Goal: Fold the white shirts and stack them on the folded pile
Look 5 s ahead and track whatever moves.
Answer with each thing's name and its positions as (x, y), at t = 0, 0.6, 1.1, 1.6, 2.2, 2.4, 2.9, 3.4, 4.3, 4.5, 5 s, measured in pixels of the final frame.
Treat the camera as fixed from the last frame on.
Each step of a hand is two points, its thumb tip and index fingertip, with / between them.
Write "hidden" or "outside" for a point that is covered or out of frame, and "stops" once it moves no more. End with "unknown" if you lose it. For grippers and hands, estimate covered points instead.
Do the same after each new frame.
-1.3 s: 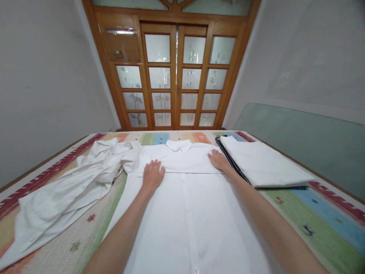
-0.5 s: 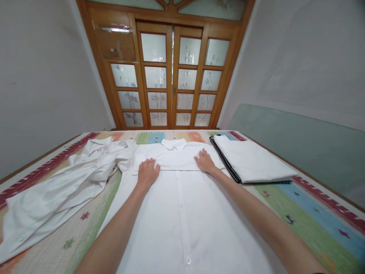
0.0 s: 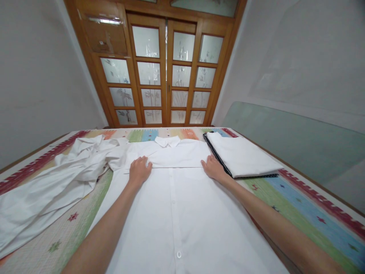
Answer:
right hand: (203, 162)/(209, 158) (217, 163)/(215, 163) (215, 160)/(213, 159) (212, 157)/(210, 157) (214, 160)/(212, 159) (216, 163)/(212, 163) (221, 152)/(219, 153) (190, 156)/(194, 151) (197, 150)/(204, 146) (196, 151)/(202, 146) (195, 152)/(199, 146)

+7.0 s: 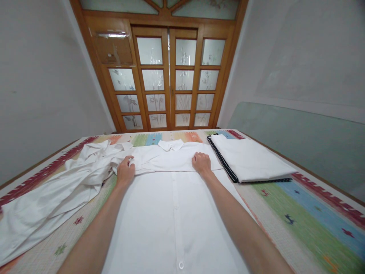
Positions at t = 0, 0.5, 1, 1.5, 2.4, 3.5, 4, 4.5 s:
left hand: (131, 165)/(134, 158) (130, 165)/(135, 162) (130, 165)/(131, 167) (145, 167)/(146, 164) (143, 168)/(146, 164) (123, 164)/(119, 160) (119, 166)/(114, 168) (128, 165)/(118, 155)
right hand: (195, 157)/(195, 158) (196, 155)/(196, 153) (198, 157)/(202, 153) (197, 156)/(203, 151) (201, 152)/(207, 148) stops

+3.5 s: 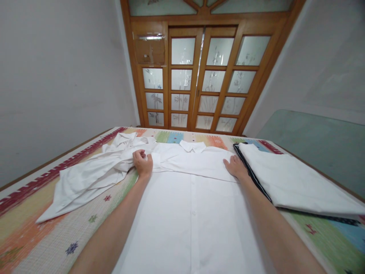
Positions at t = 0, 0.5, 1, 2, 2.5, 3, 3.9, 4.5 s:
white button-up shirt: (193, 203) (194, 203) (192, 200) (186, 194) (185, 191) (184, 194) (191, 199) (192, 201)
left hand: (147, 156)/(144, 152) (143, 158)/(139, 158) (151, 158)/(144, 147) (164, 165)/(165, 163) (163, 167)/(167, 162) unknown
right hand: (225, 160)/(233, 157) (224, 160)/(232, 157) (224, 160)/(231, 157) (172, 159)/(169, 150) (142, 160)/(142, 159) (178, 141)/(179, 143) (218, 151)/(218, 154) (224, 158)/(225, 159)

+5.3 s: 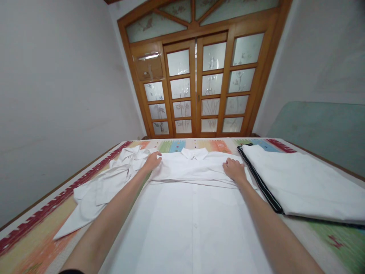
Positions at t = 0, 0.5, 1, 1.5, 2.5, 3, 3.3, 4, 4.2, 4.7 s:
left hand: (159, 159)/(162, 157) (160, 156)/(160, 159) (158, 154)/(158, 156) (156, 160)/(156, 159) (160, 158)/(157, 160) (155, 154)/(154, 159) (158, 156)/(155, 157) (171, 176)/(168, 170) (170, 181)/(164, 171) (169, 182)/(165, 171)
right hand: (225, 164)/(226, 164) (225, 164)/(226, 165) (224, 164)/(226, 165) (224, 164)/(226, 165) (225, 163)/(226, 165) (224, 164)/(226, 165) (224, 164)/(226, 164) (218, 165)/(223, 165) (215, 167)/(220, 165) (215, 185)/(215, 180)

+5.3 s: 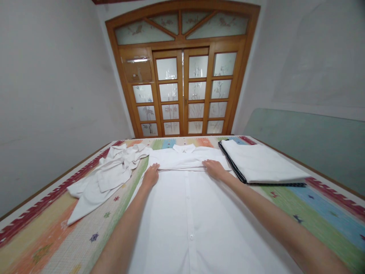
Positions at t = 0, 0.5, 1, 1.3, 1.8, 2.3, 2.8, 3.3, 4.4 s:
left hand: (155, 171)/(160, 165) (155, 170)/(159, 166) (155, 170)/(159, 167) (158, 167)/(159, 169) (160, 168)/(159, 164) (160, 162)/(152, 158) (152, 155)/(150, 158) unknown
right hand: (209, 167)/(204, 167) (214, 166)/(208, 166) (220, 170)/(215, 170) (212, 167)/(211, 168) (194, 167)/(192, 163) (195, 168)/(194, 162) stops

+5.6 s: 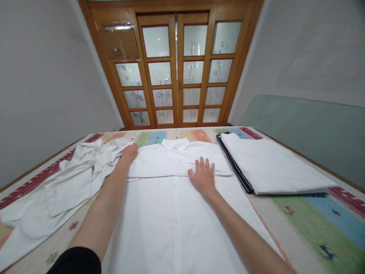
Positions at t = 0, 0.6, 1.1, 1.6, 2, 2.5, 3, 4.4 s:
left hand: (137, 146)/(135, 148) (145, 150)/(148, 145) (177, 163)/(179, 158) (155, 163)/(155, 156) (150, 165)/(151, 159) (146, 170)/(147, 163) (128, 180)/(127, 181) (121, 181)/(119, 184)
right hand: (192, 169)/(197, 160) (185, 172)/(184, 162) (187, 169)/(187, 161) (188, 169)/(196, 159) (188, 171)/(188, 161) (207, 170)/(208, 161) (211, 176)/(210, 165) (212, 170)/(215, 162)

